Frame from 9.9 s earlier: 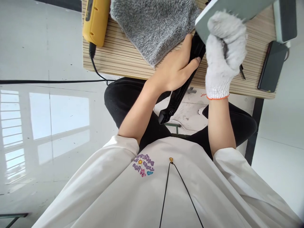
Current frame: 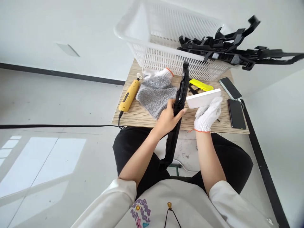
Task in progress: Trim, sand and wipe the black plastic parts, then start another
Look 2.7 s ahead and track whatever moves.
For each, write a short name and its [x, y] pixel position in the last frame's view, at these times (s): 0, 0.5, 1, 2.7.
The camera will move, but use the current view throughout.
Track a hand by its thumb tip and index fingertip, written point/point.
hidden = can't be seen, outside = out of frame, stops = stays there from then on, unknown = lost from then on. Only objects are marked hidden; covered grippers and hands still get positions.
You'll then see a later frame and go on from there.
white and green sanding block: [204, 99] [210, 99] [200, 96] [193, 90]
right hand: [218, 95]/[209, 104] [198, 98]/[198, 98] [185, 97]/[183, 102] [179, 98]/[181, 101]

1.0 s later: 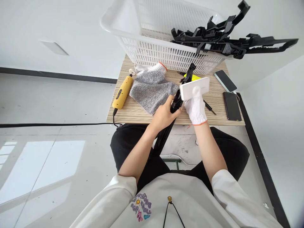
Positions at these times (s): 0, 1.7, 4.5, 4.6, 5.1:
white and green sanding block: [195, 89] [186, 83] [199, 87] [200, 87] [192, 90]
right hand: [180, 91]/[178, 96] [173, 92]/[175, 95] [183, 90]/[187, 90] [190, 87]/[189, 88] [183, 93]/[185, 97]

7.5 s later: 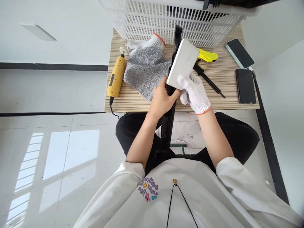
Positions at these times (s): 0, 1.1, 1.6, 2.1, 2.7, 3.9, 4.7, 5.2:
white and green sanding block: [183, 64] [199, 58] [194, 60] [186, 64] [196, 58] [189, 59] [182, 59] [181, 59]
left hand: [181, 88]/[174, 85] [180, 90]/[174, 92] [180, 91]/[174, 93] [181, 91]/[174, 93] [181, 90]/[174, 92] stops
right hand: [178, 66]/[182, 79] [184, 66]/[187, 78] [182, 68]/[186, 77] [182, 67]/[186, 77] [185, 63]/[184, 75] [183, 65]/[184, 75] [180, 63]/[181, 73] [178, 63]/[178, 74]

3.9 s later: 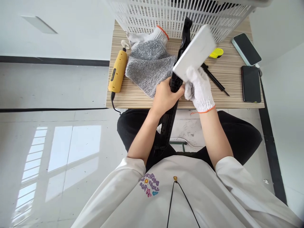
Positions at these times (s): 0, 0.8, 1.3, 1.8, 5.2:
white and green sanding block: [195, 53] [187, 53] [186, 53] [194, 47] [180, 42]
right hand: [188, 59]/[187, 71] [185, 58]/[185, 69] [182, 58]/[182, 70] [187, 54]/[186, 68] [178, 58]/[174, 47]

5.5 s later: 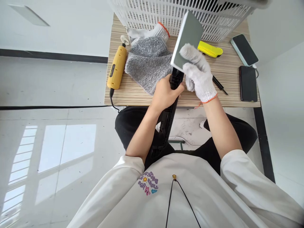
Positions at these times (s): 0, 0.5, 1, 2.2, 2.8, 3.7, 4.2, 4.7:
white and green sanding block: [187, 41] [189, 44] [189, 44] hidden [195, 41] [192, 43] [199, 41] hidden

